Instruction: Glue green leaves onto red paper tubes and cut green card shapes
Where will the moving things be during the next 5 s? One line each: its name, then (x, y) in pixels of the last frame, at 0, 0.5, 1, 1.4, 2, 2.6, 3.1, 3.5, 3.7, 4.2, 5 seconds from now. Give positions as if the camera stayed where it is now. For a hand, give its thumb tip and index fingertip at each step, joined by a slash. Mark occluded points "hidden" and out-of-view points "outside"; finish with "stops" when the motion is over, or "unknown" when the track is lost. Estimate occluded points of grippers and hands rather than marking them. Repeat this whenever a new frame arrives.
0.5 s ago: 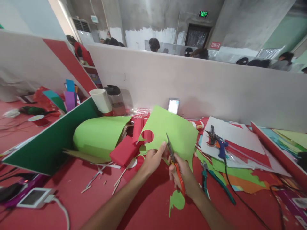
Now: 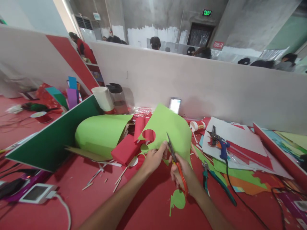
green card sheet with round holes: (171, 131) (176, 134) (180, 136) stops
right hand: (171, 164)/(168, 163) (173, 165)/(172, 164) (172, 163)/(172, 164) (174, 165)/(172, 164) (173, 162)/(173, 164) (176, 164)/(174, 165) (176, 164)/(174, 165) (176, 166)/(174, 165) (177, 166)/(174, 164) (175, 163)/(174, 165) (174, 164)/(173, 164)

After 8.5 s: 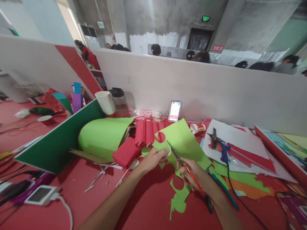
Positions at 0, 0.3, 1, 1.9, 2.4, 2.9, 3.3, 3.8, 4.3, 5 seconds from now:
green card sheet with round holes: (183, 144) (184, 145) (185, 147) (185, 144) (184, 145) (185, 146) (185, 149) stops
left hand: (170, 150)/(162, 161) (171, 151)/(163, 161) (172, 152)/(163, 160) (172, 149)/(164, 158) (171, 149)/(165, 157) (170, 145)/(166, 152) (171, 145)/(167, 147) stops
right hand: (174, 167)/(177, 169) (178, 172)/(177, 170) (176, 168)/(179, 171) (177, 169)/(177, 169) (177, 168)/(177, 170) (177, 164)/(177, 169) (178, 167)/(178, 169) (177, 170)/(178, 169) (178, 173)/(179, 169) (176, 165)/(179, 168)

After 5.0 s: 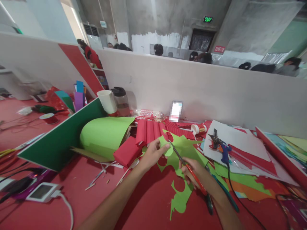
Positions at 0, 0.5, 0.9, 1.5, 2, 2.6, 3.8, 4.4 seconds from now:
green card sheet with round holes: (185, 151) (185, 150) (184, 148) (185, 152) (184, 154) (183, 157) (180, 162) (179, 165)
right hand: (177, 166)/(179, 169) (177, 163)/(178, 167) (176, 167)/(178, 167) (178, 166)/(178, 167) (178, 164)/(179, 167) (179, 169)/(180, 169) (182, 173)/(180, 170) (179, 172)/(180, 171)

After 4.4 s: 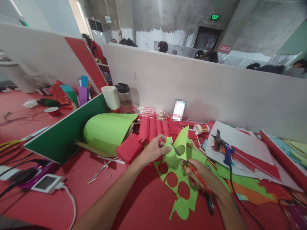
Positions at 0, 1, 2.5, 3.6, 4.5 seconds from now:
left hand: (174, 148)/(166, 143) (173, 146)/(166, 143) (176, 145)/(172, 143) (174, 144)/(172, 147) (175, 146)/(173, 149)
right hand: (181, 171)/(181, 170) (179, 167)/(181, 169) (177, 161)/(178, 164) (175, 167)/(176, 164) (177, 165)/(175, 164)

